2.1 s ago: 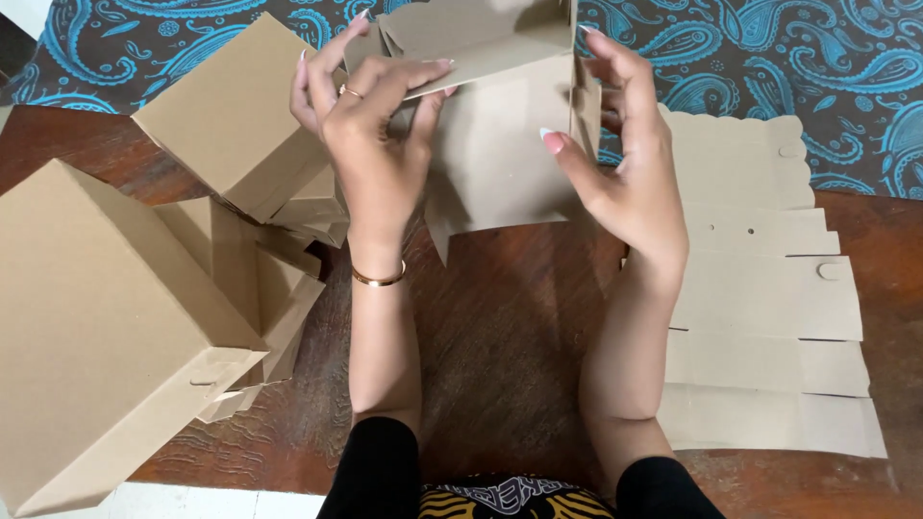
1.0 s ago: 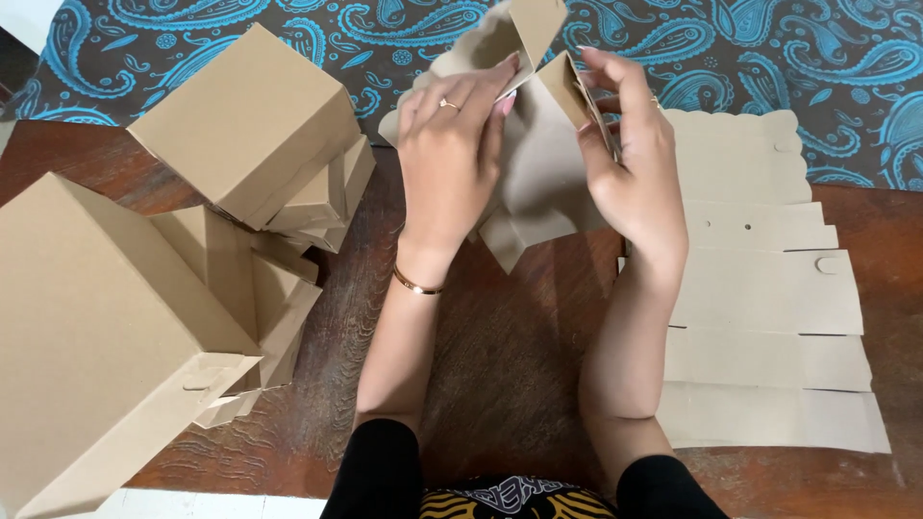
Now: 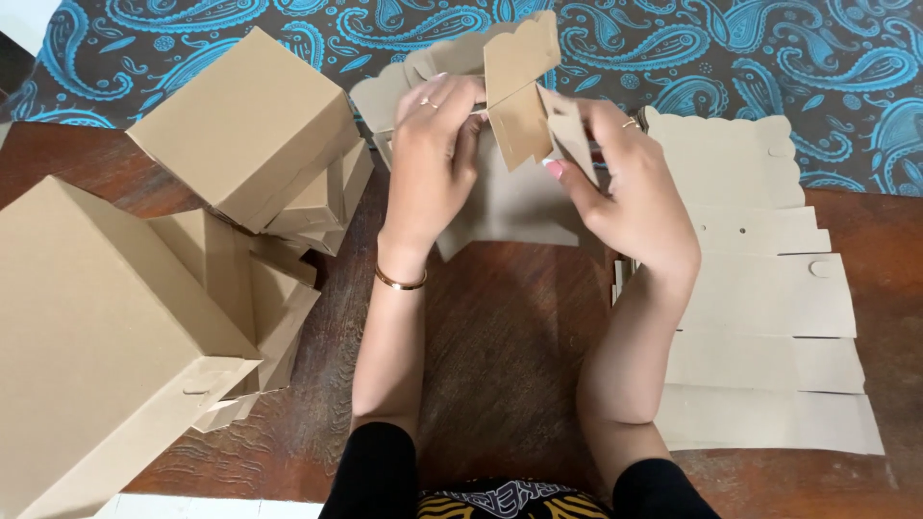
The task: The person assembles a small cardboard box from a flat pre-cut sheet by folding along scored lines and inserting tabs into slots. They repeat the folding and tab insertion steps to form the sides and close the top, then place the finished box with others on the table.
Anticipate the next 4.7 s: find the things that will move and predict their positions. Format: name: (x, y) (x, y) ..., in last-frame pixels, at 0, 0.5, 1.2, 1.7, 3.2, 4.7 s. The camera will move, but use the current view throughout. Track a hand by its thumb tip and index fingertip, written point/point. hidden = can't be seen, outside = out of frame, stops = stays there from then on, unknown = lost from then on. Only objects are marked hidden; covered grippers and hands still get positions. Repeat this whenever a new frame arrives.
small scalloped cardboard box: (502, 141) (510, 152) (499, 162) (501, 148) (488, 131) (489, 110)
left hand: (455, 128)/(488, 106) (475, 106)/(494, 97) (507, 116)/(515, 71) (526, 133)/(526, 71) (534, 143)/(538, 75) (535, 150)/(544, 70)
right hand: (561, 159)/(561, 112) (582, 128)/(589, 136) (559, 128)/(560, 125) (561, 120)/(566, 118) (563, 116)/(571, 141) (568, 103)/(580, 140)

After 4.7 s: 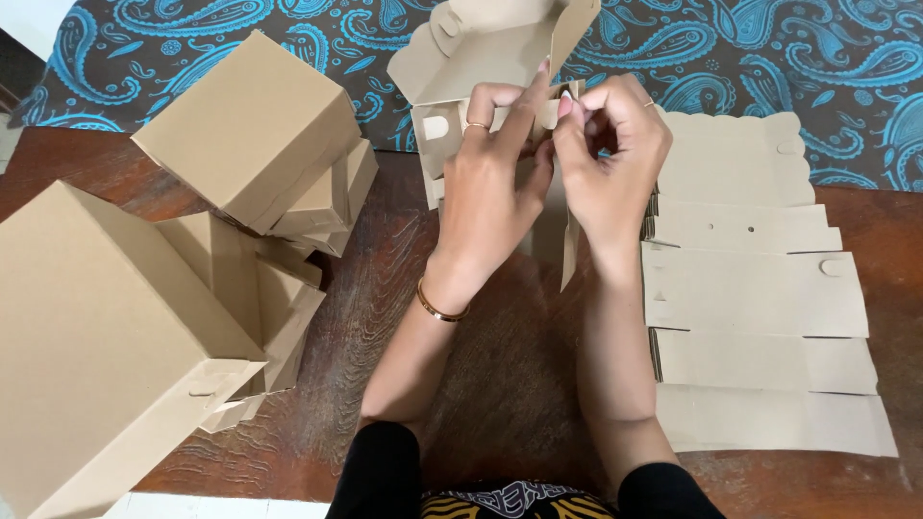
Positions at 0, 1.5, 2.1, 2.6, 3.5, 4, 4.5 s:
small scalloped cardboard box: (490, 108) (465, 101) (470, 98) (474, 102) (609, 98) (529, 94) (537, 116)
left hand: (536, 148)/(545, 67) (526, 134)/(548, 64) (536, 140)/(568, 76) (557, 143)/(561, 65) (519, 139)/(489, 46) (443, 129)/(469, 58) (463, 121)/(502, 56)
right hand: (570, 100)/(582, 137) (565, 106)/(587, 65) (574, 107)/(575, 74) (568, 104)/(590, 85) (743, 79)/(737, 82) (610, 111)/(612, 112) (583, 88)/(603, 70)

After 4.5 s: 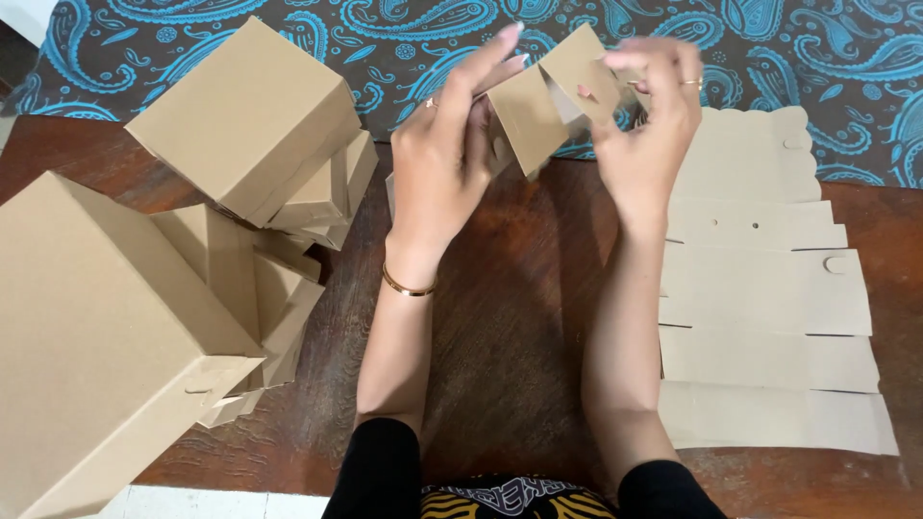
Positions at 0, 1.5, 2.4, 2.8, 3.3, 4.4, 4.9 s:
small scalloped cardboard box: (541, 108) (493, 149) (521, 156) (523, 149) (513, 142) (556, 142) (592, 150)
left hand: (465, 113)/(506, 46) (482, 83)/(483, 44) (538, 113)/(543, 88) (544, 120)/(555, 87) (538, 109)/(545, 80) (439, 78)/(428, 43) (499, 125)/(457, 34)
right hand: (588, 80)/(610, 61) (527, 120)/(554, 139) (573, 81)/(597, 122) (581, 78)/(591, 113) (586, 91)/(603, 29) (686, 59)/(701, 35) (745, 61)/(698, 27)

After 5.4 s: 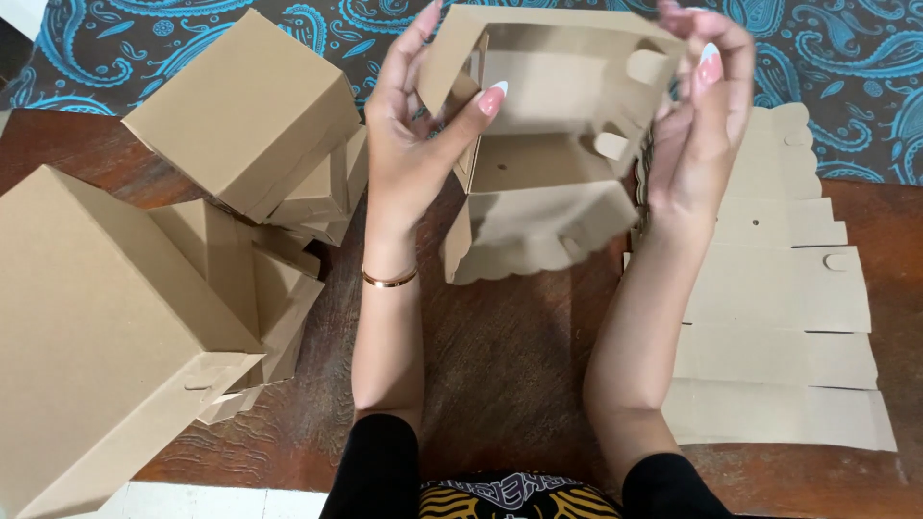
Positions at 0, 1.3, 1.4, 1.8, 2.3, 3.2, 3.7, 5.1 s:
small scalloped cardboard box: (551, 130) (587, 103) (591, 103) (590, 112) (587, 127) (576, 111) (573, 112) (565, 93)
left hand: (493, 95)/(436, 10) (567, 160)/(566, 130) (572, 164)/(575, 132) (586, 168)/(588, 132) (563, 97)/(564, 78) (549, 98)/(560, 68) (545, 100)/(556, 73) (554, 102)/(514, 49)
right hand: (706, 56)/(701, 31) (685, 64)/(658, 69) (691, 67)/(666, 70) (688, 65)/(670, 66) (613, 70)/(612, 54) (580, 77)/(585, 79) (576, 77)/(581, 81) (584, 107)/(584, 62)

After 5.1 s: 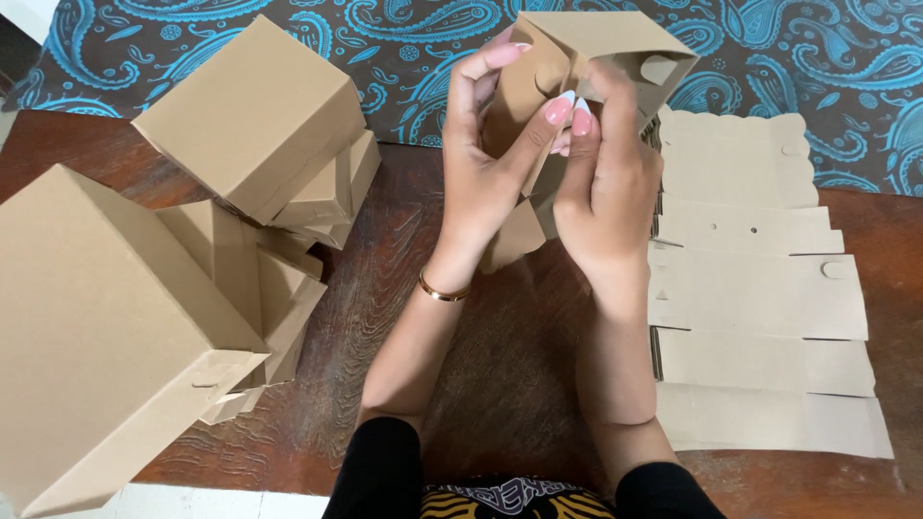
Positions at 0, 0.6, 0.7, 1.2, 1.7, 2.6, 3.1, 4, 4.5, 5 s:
small scalloped cardboard box: (570, 101) (550, 95) (550, 94) (517, 131) (533, 159) (630, 134) (615, 128) (567, 162) (563, 168) (550, 134)
left hand: (559, 109)/(521, 59) (558, 117)/(483, 21) (556, 115)/(474, 21) (384, 63)/(357, 34) (421, 64)/(411, 36) (500, 128)/(513, 77) (438, 105)/(508, 77) (487, 144)/(472, 105) (485, 156)/(478, 104) (468, 107)/(445, 19)
right hand: (589, 115)/(589, 71) (573, 128)/(565, 87) (562, 131)/(557, 88) (658, 127)/(703, 42) (637, 181)/(645, 89) (749, 112)/(792, 44) (711, 108)/(742, 38) (666, 148)/(711, 74) (644, 166)/(660, 98) (634, 145)/(653, 81)

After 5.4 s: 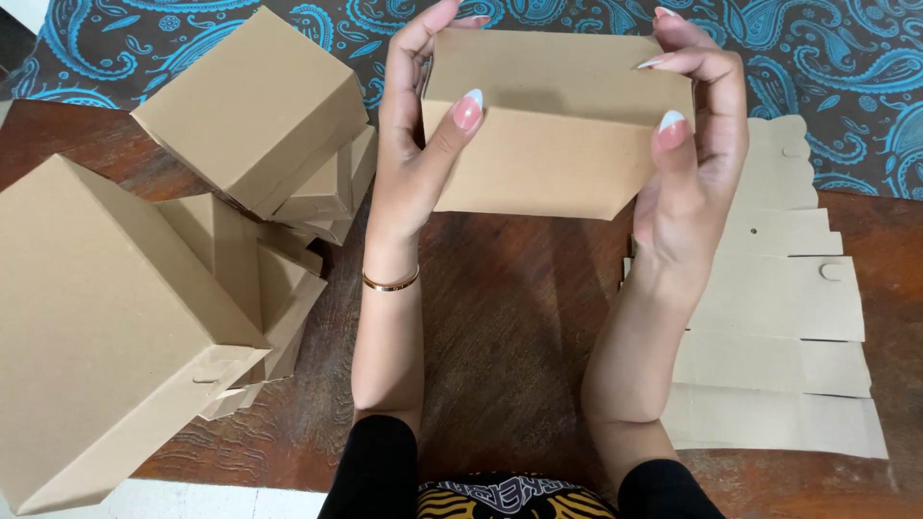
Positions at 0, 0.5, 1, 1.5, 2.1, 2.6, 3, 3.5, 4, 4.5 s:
left hand: (472, 95)/(452, 7) (477, 89)/(456, 10) (484, 88)/(467, 12) (484, 90)/(471, 16) (484, 91)/(467, 16) (486, 99)/(465, 15) (487, 103)/(462, 16) (477, 95)/(451, 5) (480, 100)/(456, 18) (483, 114)/(456, 19)
right hand: (672, 124)/(660, 71) (674, 114)/(661, 71) (672, 110)/(664, 71) (669, 110)/(665, 71) (669, 110)/(665, 71) (671, 106)/(671, 72) (668, 106)/(667, 67) (653, 110)/(659, 69) (660, 112)/(661, 70) (668, 121)/(663, 72)

